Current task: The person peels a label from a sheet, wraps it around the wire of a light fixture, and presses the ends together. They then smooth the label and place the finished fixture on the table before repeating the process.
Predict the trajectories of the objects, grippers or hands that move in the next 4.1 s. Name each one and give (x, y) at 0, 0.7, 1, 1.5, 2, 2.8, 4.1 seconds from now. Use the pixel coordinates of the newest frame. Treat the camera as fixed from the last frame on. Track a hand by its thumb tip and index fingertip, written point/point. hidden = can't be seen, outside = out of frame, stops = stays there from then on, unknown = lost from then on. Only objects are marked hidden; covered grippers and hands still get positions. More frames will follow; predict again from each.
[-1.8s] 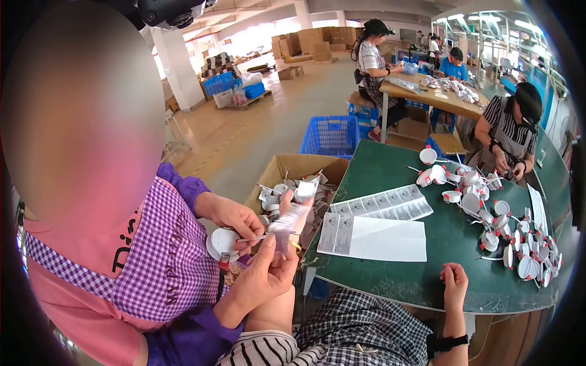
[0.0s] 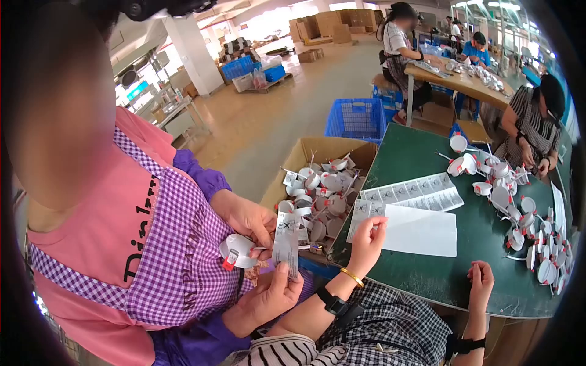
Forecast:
left hand: (384, 226)/(384, 221) (384, 226)/(385, 221) (384, 228)/(385, 222) (385, 227)/(386, 222) (384, 228)/(385, 223) (385, 227)/(386, 222) (487, 199)/(495, 188)

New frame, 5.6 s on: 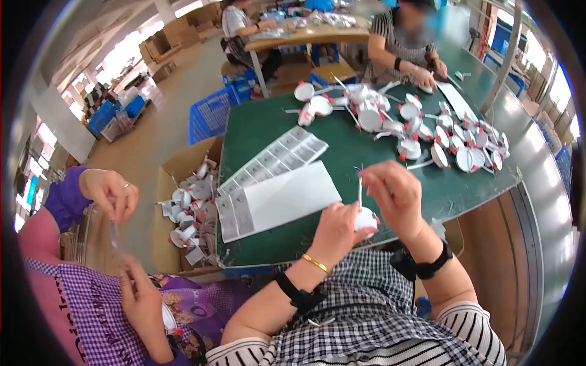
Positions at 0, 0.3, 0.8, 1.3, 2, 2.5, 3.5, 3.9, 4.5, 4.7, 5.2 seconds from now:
white round light fixture with red clips: (364, 220) (362, 221) (362, 221) (362, 221) (362, 221) (362, 221) (353, 222) (303, 272) (287, 280) stops
silver printed label: (242, 212) (242, 212) (242, 212) (242, 212) (219, 205) (275, 223) (264, 232) (258, 235) (264, 234) stops
left hand: (371, 234)/(359, 210) (260, 194)/(259, 192) (238, 196)/(236, 194) (239, 198)/(237, 199) (196, 206)/(190, 205) (237, 236)/(235, 234) (252, 246)/(251, 235) (241, 250)/(237, 240) (248, 244)/(247, 243) stops
right hand: (367, 180)/(366, 175) (285, 218)/(279, 201) (264, 220)/(259, 200) (266, 218)/(259, 201) (264, 221)/(256, 203) (300, 210)/(289, 203) (351, 196)/(349, 192) (281, 251)/(283, 248) (267, 257)/(271, 255) stops

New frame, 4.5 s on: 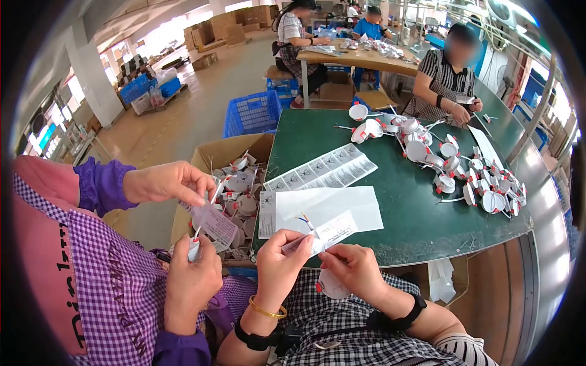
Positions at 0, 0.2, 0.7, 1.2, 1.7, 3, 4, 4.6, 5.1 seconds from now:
white round light fixture with red clips: (333, 284) (334, 282) (334, 281) (333, 282) (332, 281) (348, 263) (360, 261) stops
silver printed label: (323, 234) (323, 234) (322, 234) (320, 234) (320, 233) (324, 230) (351, 224) (353, 222) (355, 221)
left hand: (309, 240)/(306, 240) (308, 238)/(305, 239) (308, 238)/(305, 240) (307, 239)/(302, 241) (311, 238)/(301, 238) (335, 238)/(326, 228) (331, 236)/(329, 230) (334, 232)/(331, 228) (339, 228)/(333, 228)
right hand: (323, 257)/(325, 257) (324, 255)/(326, 256) (323, 255)/(325, 255) (322, 255)/(325, 255) (321, 254)/(323, 253) (349, 241)/(349, 229) (372, 239)/(370, 229) (376, 239)/(373, 229) (379, 235)/(376, 225)

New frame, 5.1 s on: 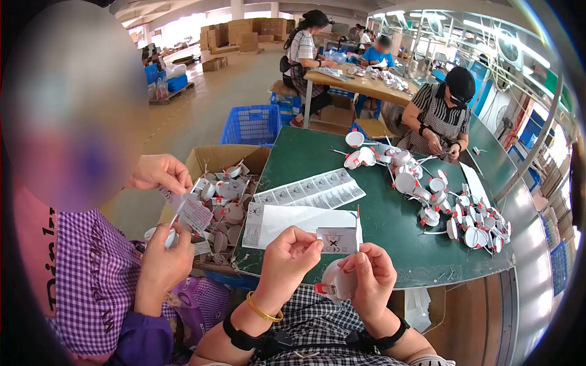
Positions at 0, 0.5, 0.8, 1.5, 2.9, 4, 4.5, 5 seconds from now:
white round light fixture with red clips: (338, 280) (338, 278) (342, 278) (356, 278) (362, 278) (361, 279) (351, 279) (348, 278)
silver printed label: (337, 241) (338, 237) (343, 232) (358, 234) (363, 237) (360, 239) (349, 239) (340, 240)
left hand: (321, 245)/(316, 244) (323, 242)/(318, 241) (327, 237)/(323, 236) (343, 238)/(338, 237) (344, 241)/(337, 236) (226, 243)/(162, 222) (232, 253)/(194, 223) (326, 258)/(316, 227)
right hand: (358, 256)/(356, 247) (361, 251)/(357, 243) (364, 245)/(360, 241) (376, 246)/(372, 241) (384, 248)/(379, 245) (381, 247)/(374, 245) (369, 248)/(364, 243) (361, 252)/(355, 232)

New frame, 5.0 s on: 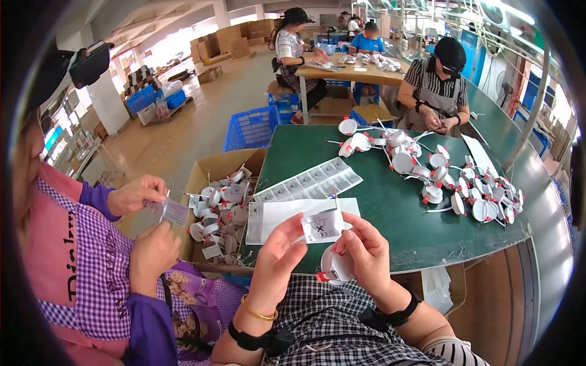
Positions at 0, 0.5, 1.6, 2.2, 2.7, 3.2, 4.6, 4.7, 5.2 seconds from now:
white round light fixture with red clips: (336, 263) (332, 265) (331, 260) (351, 259) (354, 265) (356, 267) (270, 195) (242, 189) (236, 193)
silver printed label: (322, 226) (320, 227) (318, 219) (344, 217) (347, 225) (350, 228) (250, 163) (223, 165) hidden
left hand: (305, 243)/(300, 216) (306, 236)/(305, 234) (298, 231)/(294, 222) (338, 219)/(329, 208) (340, 228)/(347, 227) (358, 224)/(358, 221) (260, 192)/(264, 188) (233, 186)/(237, 181) (277, 208)/(283, 205)
right hand: (346, 236)/(340, 217) (344, 236)/(339, 232) (341, 228)/(339, 223) (362, 229)/(360, 225) (367, 235)/(363, 230) (368, 238)/(364, 233) (384, 215)/(382, 205) (403, 213)/(401, 206) (431, 199)/(433, 189)

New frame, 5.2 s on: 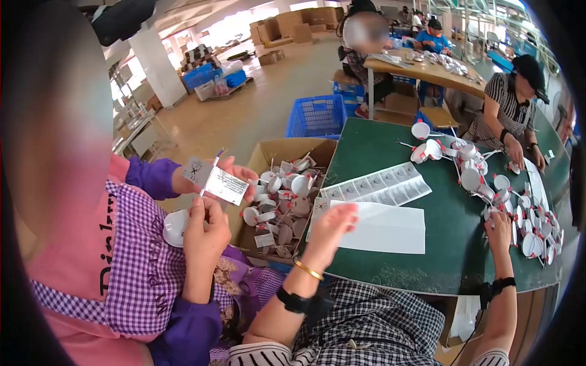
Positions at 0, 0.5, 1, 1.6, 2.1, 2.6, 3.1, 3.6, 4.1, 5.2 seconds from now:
white round light fixture with red clips: (493, 217) (464, 251) (438, 263) (430, 270) (429, 269) (430, 270) (434, 275) (446, 267) (444, 266) (441, 260)
left hand: (349, 212)/(355, 208) (417, 269)/(422, 267) (424, 278)/(428, 273) (425, 281)/(428, 265) (425, 281)/(427, 267) (425, 282)/(428, 267) (428, 291)/(437, 267) (439, 281)/(449, 261) (440, 281)/(450, 259) (324, 206)/(326, 201)
right hand: (490, 224)/(493, 213) (464, 265)/(470, 258) (439, 277)/(445, 272) (447, 260)/(447, 257) (441, 257)/(441, 254) (442, 255)/(441, 251) (432, 243)/(431, 241) (464, 237)/(465, 231) (464, 232)/(472, 219) (342, 234)/(341, 215)

